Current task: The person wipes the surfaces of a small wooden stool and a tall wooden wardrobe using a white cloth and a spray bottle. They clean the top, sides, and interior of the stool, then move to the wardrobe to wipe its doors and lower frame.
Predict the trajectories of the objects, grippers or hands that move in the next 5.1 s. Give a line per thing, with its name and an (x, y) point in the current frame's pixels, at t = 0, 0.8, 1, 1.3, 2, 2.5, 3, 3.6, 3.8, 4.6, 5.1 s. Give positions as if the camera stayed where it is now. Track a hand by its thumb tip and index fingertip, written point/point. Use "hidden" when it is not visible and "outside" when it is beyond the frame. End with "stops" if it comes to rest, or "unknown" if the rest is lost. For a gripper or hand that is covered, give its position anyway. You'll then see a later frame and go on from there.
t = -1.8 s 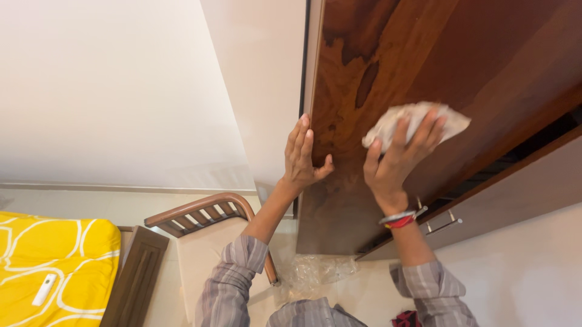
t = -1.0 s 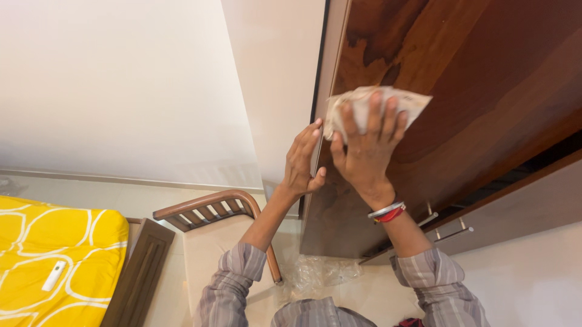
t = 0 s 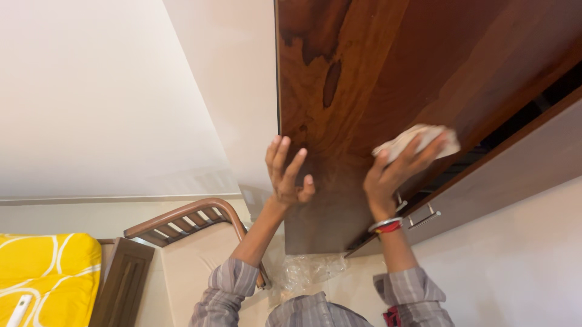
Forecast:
white cleaning cloth: (418, 143) (504, 92) (442, 140) (513, 88) (464, 136) (432, 164) (396, 177) (358, 177) (381, 144) (354, 151) (340, 177)
left hand: (309, 174)/(303, 149) (354, 156)/(359, 139) (353, 156)/(358, 140) (352, 156)/(357, 140) (349, 159)/(354, 142) (344, 167)/(347, 151) (321, 184)/(330, 169) (293, 192)/(289, 173) (286, 196)/(278, 172) (276, 197)/(269, 173) (304, 191)/(303, 170)
right hand: (385, 151)/(421, 133) (453, 117)/(491, 89) (408, 149)/(431, 126) (470, 114)/(513, 84) (437, 151)/(473, 134) (409, 173)/(436, 158) (369, 183)/(386, 170) (333, 187)/(341, 170) (348, 160)/(365, 140) (325, 166)/(338, 147) (317, 187)/(329, 171)

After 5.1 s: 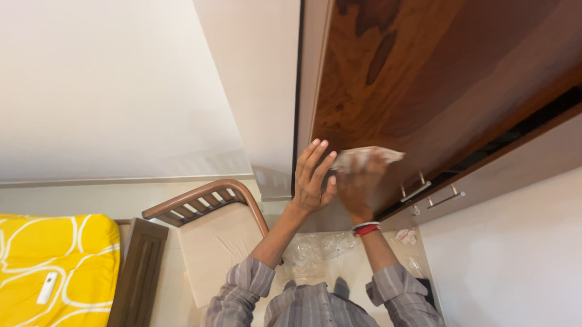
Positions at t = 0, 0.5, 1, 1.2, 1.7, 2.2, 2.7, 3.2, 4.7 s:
white cleaning cloth: (366, 158) (444, 99) (515, 103) (487, 43) (393, 99) (486, 137) outside outside outside
wooden wardrobe door with key: (514, 168) (514, 168) (514, 168) (514, 168) (514, 168) (514, 168) (514, 168) outside outside
left hand: (333, 173)/(332, 151) (337, 161)/(338, 140) (337, 162)/(336, 141) (336, 164)/(337, 141) (341, 175)/(345, 155) (392, 171)/(399, 150) (495, 159)/(520, 143) (518, 142)/(522, 116) (542, 141)/(565, 122)
right hand: (341, 169)/(355, 152) (397, 126)/(428, 100) (428, 122)/(452, 96) (392, 92)/(407, 57) (371, 128)/(361, 105) (467, 148)/(488, 128) outside outside outside

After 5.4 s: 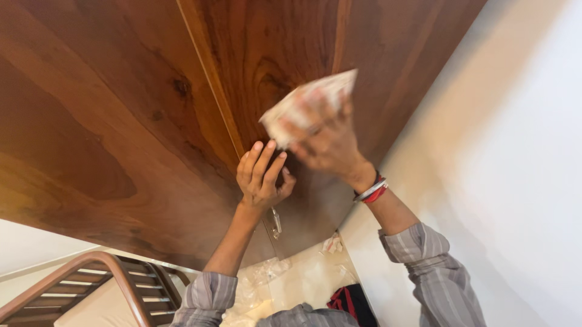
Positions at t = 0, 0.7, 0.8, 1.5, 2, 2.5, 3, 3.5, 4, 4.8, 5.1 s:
white cleaning cloth: (307, 106) (318, 104) (307, 138) (329, 154) (354, 143) (394, 125) (388, 144) (325, 166) (278, 186) (317, 131) (413, 90)
wooden wardrobe door with key: (332, 64) (337, 62) (334, 84) (332, 86) (332, 88) (331, 90) (335, 99) (333, 102) (331, 105) (337, 104) (340, 99)
left hand: (282, 164)/(281, 153) (282, 165)/(278, 155) (283, 167)/(276, 155) (278, 165)/(277, 145) (274, 169)/(274, 145) (271, 162)/(276, 144) (277, 171)/(283, 158) (273, 181)/(281, 166) (253, 217)/(255, 202) (245, 223)/(248, 211) (242, 221)/(243, 209)
right hand: (302, 128)/(311, 98) (299, 137)/(295, 113) (292, 159)/(284, 140) (314, 173)/(310, 157) (326, 165)/(340, 144) (377, 139)/(399, 120) (367, 157)/(383, 139) (313, 184)/(310, 170) (281, 184)/(290, 163) (300, 157)/(311, 132) (380, 105)/(412, 94)

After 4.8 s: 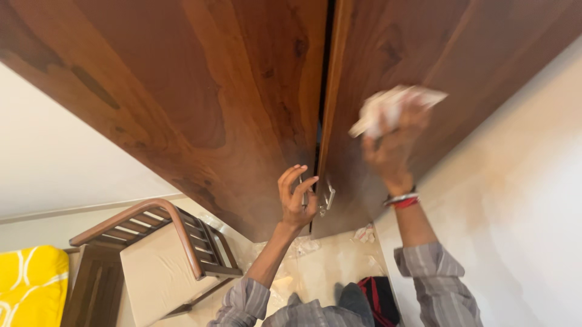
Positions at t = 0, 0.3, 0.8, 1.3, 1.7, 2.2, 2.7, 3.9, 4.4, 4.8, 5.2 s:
white cleaning cloth: (396, 109) (511, 76) (397, 80) (337, 100) (543, 60) (377, 102) (455, 86) (327, 155) (350, 98) (359, 155) (399, 80)
wooden wardrobe door with key: (427, 82) (423, 79) (434, 66) (428, 67) (414, 72) (426, 80) (399, 74) (389, 83) (403, 79) (391, 87) (399, 95)
left hand: (308, 189)/(315, 178) (305, 187)/(310, 176) (318, 178)/(317, 171) (327, 170)/(322, 162) (344, 169)/(338, 159) (387, 140)/(401, 126) (440, 116)/(470, 91) (341, 162)/(338, 149) (370, 107)/(375, 99) (375, 155)/(380, 146) (419, 95)/(426, 79)
right hand: (372, 134)/(390, 109) (468, 89)/(507, 81) (375, 112)/(388, 84) (323, 135)/(316, 109) (507, 84)/(556, 68) (393, 129)/(387, 104) (503, 89)/(529, 59) (463, 106)/(476, 81) (463, 108)/(476, 83) stops

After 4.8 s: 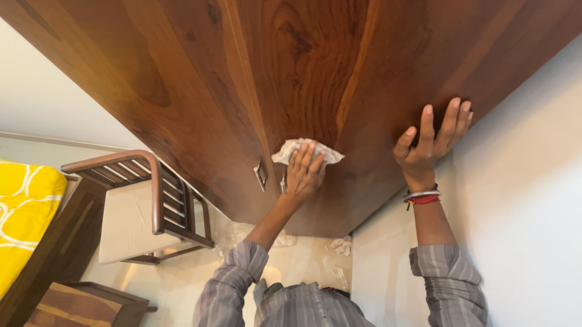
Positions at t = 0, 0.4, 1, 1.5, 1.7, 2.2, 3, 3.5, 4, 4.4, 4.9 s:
white cleaning cloth: (306, 153) (343, 81) (382, 84) (401, 130) (469, 70) (404, 153) (330, 110) (288, 84) (261, 153) (162, 95) (137, 62)
wooden wardrobe door with key: (355, 91) (356, 100) (352, 94) (342, 94) (342, 92) (337, 84) (363, 87) (362, 78) (359, 94) stops
left hand: (326, 157)/(325, 148) (364, 103)/(366, 84) (391, 112)/(401, 88) (397, 147)/(428, 131) (466, 96)/(507, 71) (404, 168)/(432, 154) (359, 124)/(354, 99) (312, 107)/(304, 81) (271, 162)/(262, 154) (181, 96)/(149, 81) (189, 86)/(165, 60)
right hand: (414, 128)/(429, 104) (413, 131)/(428, 107) (425, 138)/(431, 111) (456, 151)/(466, 124) (463, 154)/(479, 127) (486, 167)/(498, 147) (423, 178)/(428, 162) (367, 177)/(374, 163) (355, 180)/(363, 169) (315, 185)/(321, 173) (240, 168)/(246, 157)

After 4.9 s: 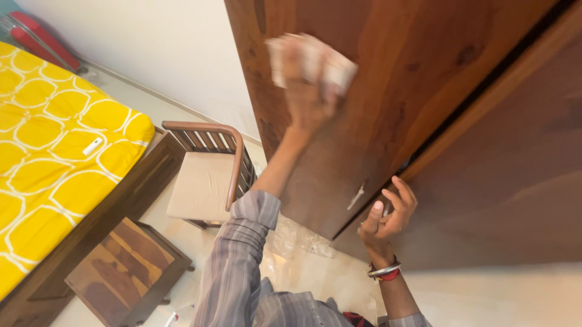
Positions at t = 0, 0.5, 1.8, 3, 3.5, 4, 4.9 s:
white cleaning cloth: (310, 64) (342, 97) (267, 84) (115, 124) (76, 186) (13, 306) outside
left hand: (347, 100)/(340, 71) (349, 119)/(358, 100) (260, 80)/(274, 73) (101, 131)/(108, 125) (58, 203)/(32, 198) outside outside
right hand: (378, 201)/(385, 190) (330, 155)/(341, 146) (258, 92)/(270, 78) (115, 121)/(118, 116) (86, 178)/(83, 153) (25, 291)/(12, 287) outside

